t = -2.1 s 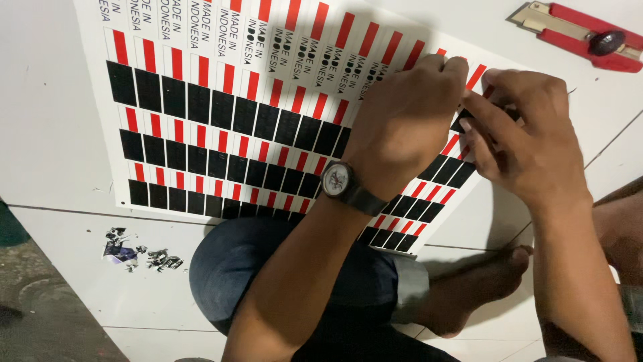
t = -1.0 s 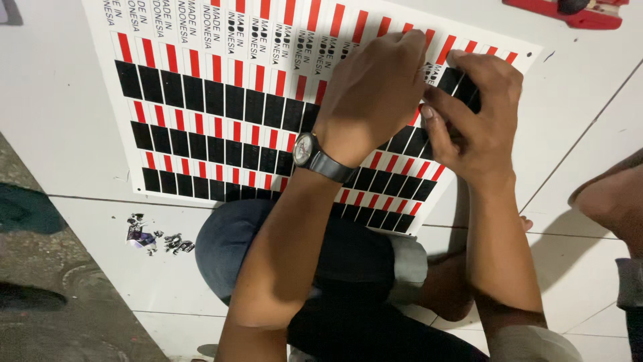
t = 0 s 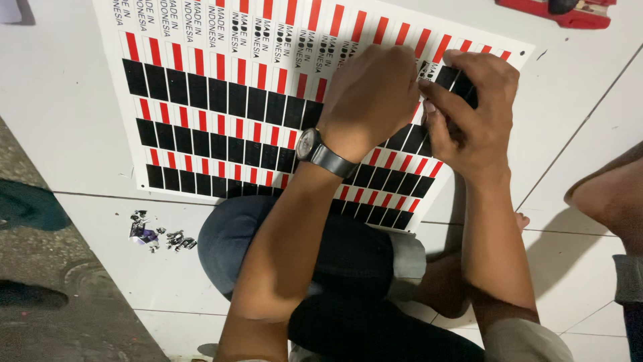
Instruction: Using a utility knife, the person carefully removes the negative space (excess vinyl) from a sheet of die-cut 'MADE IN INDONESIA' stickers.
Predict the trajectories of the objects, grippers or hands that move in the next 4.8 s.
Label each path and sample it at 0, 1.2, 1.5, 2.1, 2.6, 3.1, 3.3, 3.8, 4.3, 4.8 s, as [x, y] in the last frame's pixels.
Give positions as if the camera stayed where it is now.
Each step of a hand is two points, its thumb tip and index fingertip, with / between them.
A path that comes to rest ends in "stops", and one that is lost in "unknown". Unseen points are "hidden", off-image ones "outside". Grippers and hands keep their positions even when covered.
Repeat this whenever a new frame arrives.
left hand: [401, 86]/[390, 105] [403, 81]/[396, 83] [396, 85]/[397, 82] [397, 85]/[399, 82] [406, 83]/[400, 74] [401, 82]/[398, 79] [402, 79]/[396, 83] [406, 71]/[399, 76] [397, 69]/[398, 80] [402, 65]/[398, 78]
right hand: [436, 94]/[424, 86] [447, 100]/[424, 99] [448, 99]/[424, 99] [444, 99]/[422, 98] [442, 100]/[422, 96] [445, 99]/[423, 97] [451, 99]/[421, 96] [454, 98]/[423, 87] [454, 97]/[423, 89] [454, 95]/[427, 84]

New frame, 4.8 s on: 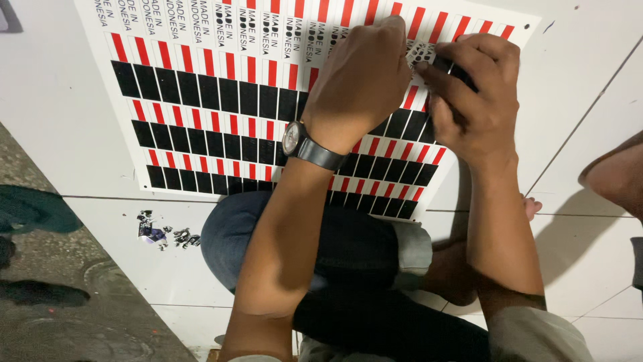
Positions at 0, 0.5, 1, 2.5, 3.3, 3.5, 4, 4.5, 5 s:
left hand: [395, 50]/[391, 64] [388, 55]/[392, 62] [385, 58]/[394, 56] [382, 57]/[392, 58] [392, 56]/[392, 60] [395, 56]/[393, 61] [391, 54]/[391, 59] stops
right hand: [449, 79]/[421, 69] [448, 78]/[420, 67] [444, 75]/[420, 67] [449, 76]/[422, 66] [446, 73]/[424, 57] stops

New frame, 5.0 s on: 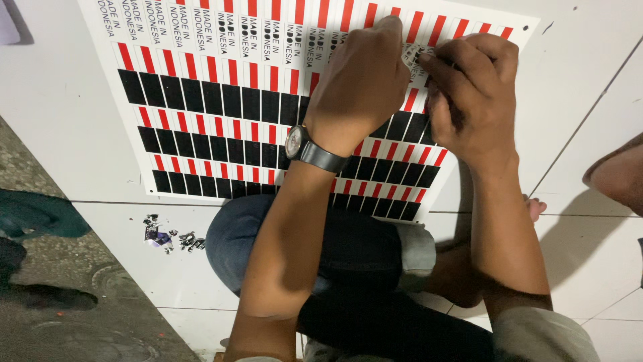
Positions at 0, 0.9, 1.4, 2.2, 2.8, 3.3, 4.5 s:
left hand: [392, 55]/[389, 58] [392, 56]/[391, 58] [390, 59]/[393, 58] [385, 58]/[392, 54] [390, 59]/[392, 52] [381, 62]/[389, 54] outside/[319, 34]

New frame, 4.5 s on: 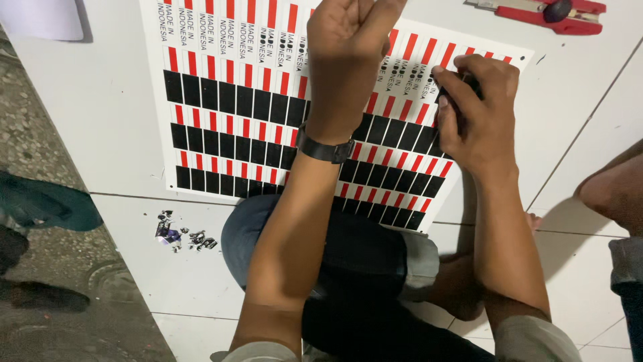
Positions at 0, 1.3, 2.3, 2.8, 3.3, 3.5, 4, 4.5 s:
strip of excess black vinyl: hidden hidden [473, 117] [498, 137] [485, 117] [483, 121] [480, 130] [482, 135]
left hand: outside/[362, 37] [403, 51]/[409, 62] [461, 110]/[461, 120] [500, 104]/[477, 122] [490, 106]/[483, 115] [487, 109]/[481, 117] [485, 123]/[481, 129] [476, 111]/[476, 114]
right hand: [450, 95]/[436, 73] [450, 121]/[436, 102] [479, 120]/[481, 113] [520, 147]/[509, 146] [496, 144]/[496, 124] [533, 148]/[533, 129] [505, 133]/[501, 133] [509, 136]/[503, 136]

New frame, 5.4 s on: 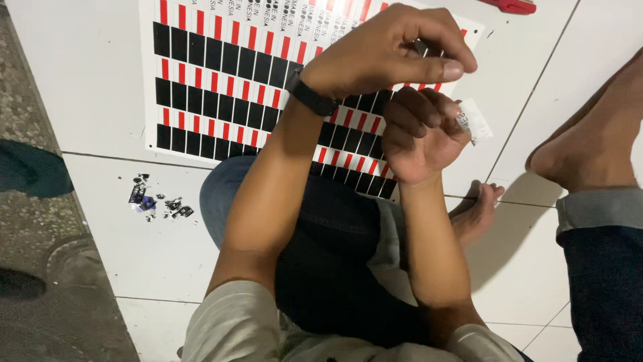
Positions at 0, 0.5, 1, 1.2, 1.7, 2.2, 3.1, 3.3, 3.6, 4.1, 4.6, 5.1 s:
strip of excess black vinyl: [473, 120] [455, 13] [369, 66] [234, 141] [149, 187] [136, 185] hidden hidden hidden hidden hidden hidden
pile of black vinyl scraps: [158, 201] [158, 201] [158, 201] [158, 201] [158, 201] [158, 201] [182, 217] [192, 220] [187, 216] [191, 216] [195, 216] [150, 227]
left hand: [459, 72]/[472, 71] [447, 16]/[444, 37] [354, 68]/[355, 57] [235, 146]/[233, 144] [144, 189]/[141, 189] [132, 191]/[131, 182] [195, 211]/[169, 207] [192, 219]/[189, 214] [180, 215]/[175, 204] [207, 207]/[206, 202] [201, 224]/[199, 216] [150, 236]/[145, 230]
right hand: [449, 124]/[452, 116] [443, 82]/[426, 85] [461, 96]/[451, 101] [462, 96]/[451, 99] [456, 102]/[447, 102] [452, 106]/[443, 105] stops

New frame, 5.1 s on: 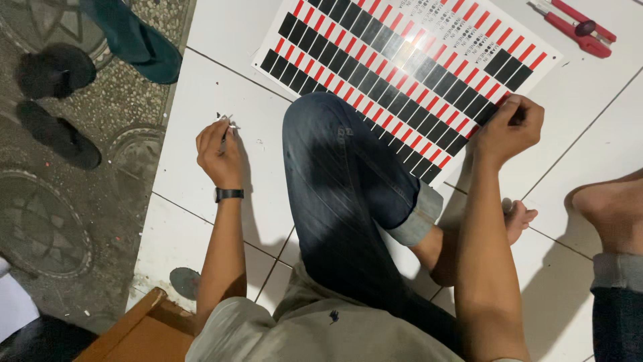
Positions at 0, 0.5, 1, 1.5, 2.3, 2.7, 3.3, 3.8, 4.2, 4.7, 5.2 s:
red utility knife: [575, 27] [575, 27] [575, 27] [575, 27] [589, 52] [637, 80] [640, 90] [629, 89] [630, 103] [630, 115] [623, 111]
pile of black vinyl scraps: [229, 124] [260, 132] [265, 125] [263, 117] [248, 118] stops
left hand: [226, 130]/[227, 121] [256, 138]/[260, 133] [270, 137]/[271, 128] [262, 128]/[269, 120] [448, 90]/[472, 35] [495, 92]/[546, 24] [483, 91]/[537, 23] [489, 95]/[540, 22] [493, 87]/[542, 15] [532, 50]/[545, 18] [562, 20]/[560, 27]
right hand: [518, 103]/[511, 102] [522, 105]/[514, 105] [462, 121]/[488, 100] [436, 136]/[467, 109] [582, 80]/[594, 69] [621, 84]/outside [630, 89]/outside [637, 78]/outside [638, 101]/[639, 101] [642, 104]/outside [626, 106]/outside

